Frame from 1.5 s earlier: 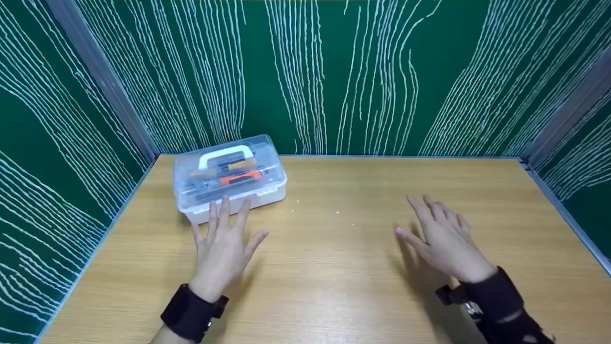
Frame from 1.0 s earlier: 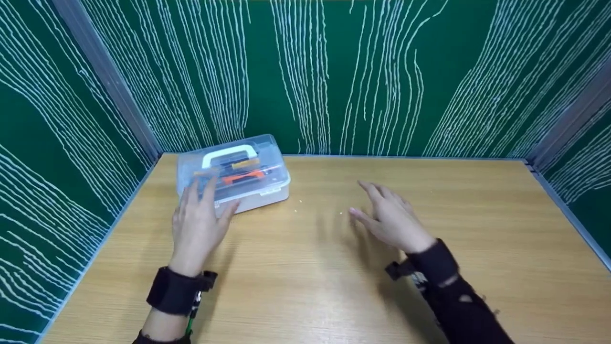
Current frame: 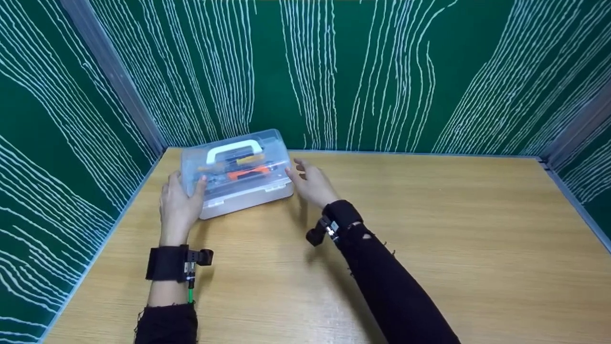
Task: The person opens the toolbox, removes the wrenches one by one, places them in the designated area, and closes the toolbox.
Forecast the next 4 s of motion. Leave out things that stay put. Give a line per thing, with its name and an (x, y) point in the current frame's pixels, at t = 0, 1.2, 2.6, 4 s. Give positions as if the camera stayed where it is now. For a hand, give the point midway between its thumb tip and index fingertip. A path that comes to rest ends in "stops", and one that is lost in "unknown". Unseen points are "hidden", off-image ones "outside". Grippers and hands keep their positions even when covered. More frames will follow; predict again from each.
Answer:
translucent plastic toolbox with white handle: (237, 173) (236, 173) (266, 178) (293, 191)
left hand: (202, 172) (205, 175) (234, 175) (257, 176)
right hand: (303, 162) (301, 165) (330, 179) (351, 210)

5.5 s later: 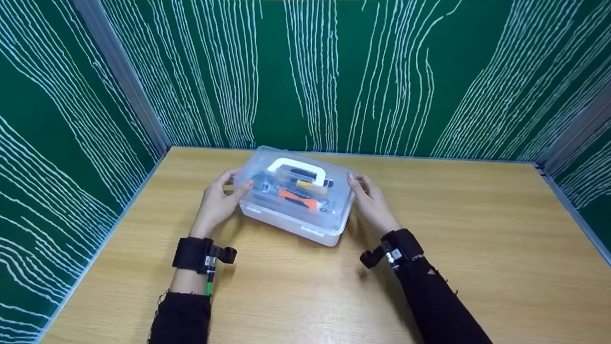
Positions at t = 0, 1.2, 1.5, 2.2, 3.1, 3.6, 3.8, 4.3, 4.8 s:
translucent plastic toolbox with white handle: (297, 195) (318, 209) (330, 217) (348, 230) (352, 235) stops
left hand: (260, 174) (281, 176) (294, 174) (321, 174) (335, 172) (336, 172) (336, 171) (354, 181) (379, 242)
right hand: (361, 173) (387, 206) (401, 223) (416, 255) (403, 267) (402, 269) (403, 270) (418, 244) (400, 223)

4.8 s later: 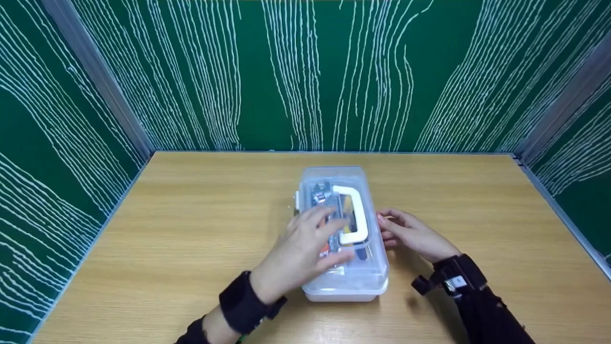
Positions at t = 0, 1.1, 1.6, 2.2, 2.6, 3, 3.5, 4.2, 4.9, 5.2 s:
left hand: (364, 236) (362, 265) stops
right hand: (386, 218) (383, 221) (382, 220) (386, 221) (387, 221) (393, 214) (397, 212) (401, 216) (402, 222) (398, 224)

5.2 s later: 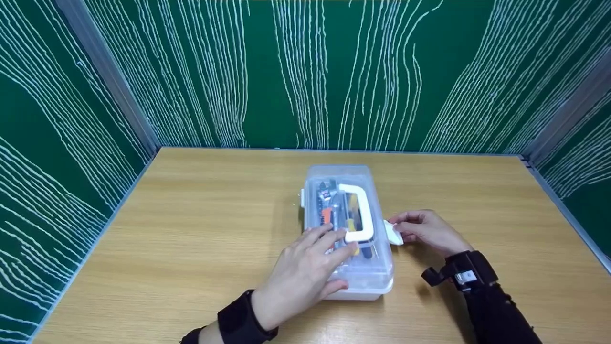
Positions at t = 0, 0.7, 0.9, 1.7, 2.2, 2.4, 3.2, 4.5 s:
left hand: (367, 264) (367, 265) (367, 264) (350, 229) (330, 212) stops

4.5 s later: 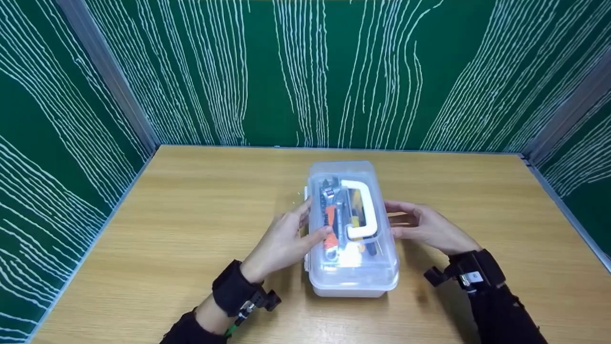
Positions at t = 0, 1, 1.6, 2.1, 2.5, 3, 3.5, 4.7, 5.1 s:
left hand: (333, 209) (337, 208) (341, 213) (339, 213) (338, 213) (385, 250) (413, 260) (400, 255) (391, 253)
right hand: (396, 215) (401, 209) (401, 207) (401, 209) (398, 206) (396, 199) (396, 196) (395, 205) (395, 205)

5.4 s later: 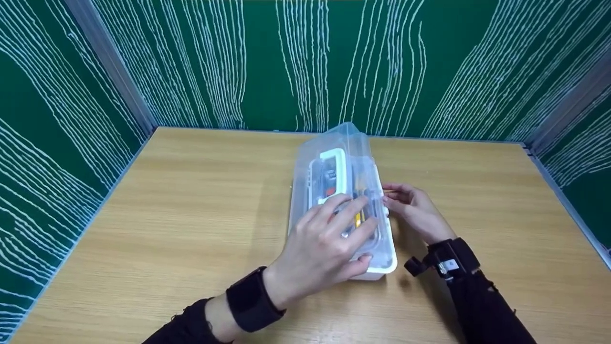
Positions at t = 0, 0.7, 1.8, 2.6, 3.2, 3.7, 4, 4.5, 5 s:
translucent plastic toolbox with white handle: (344, 206) (344, 206) (342, 205) (342, 205) (340, 204) (336, 205) (333, 204) (328, 206) (325, 207)
left hand: (384, 235) (374, 232) (355, 226) (335, 223) (320, 222) (310, 222) (298, 221) (280, 222) (268, 222)

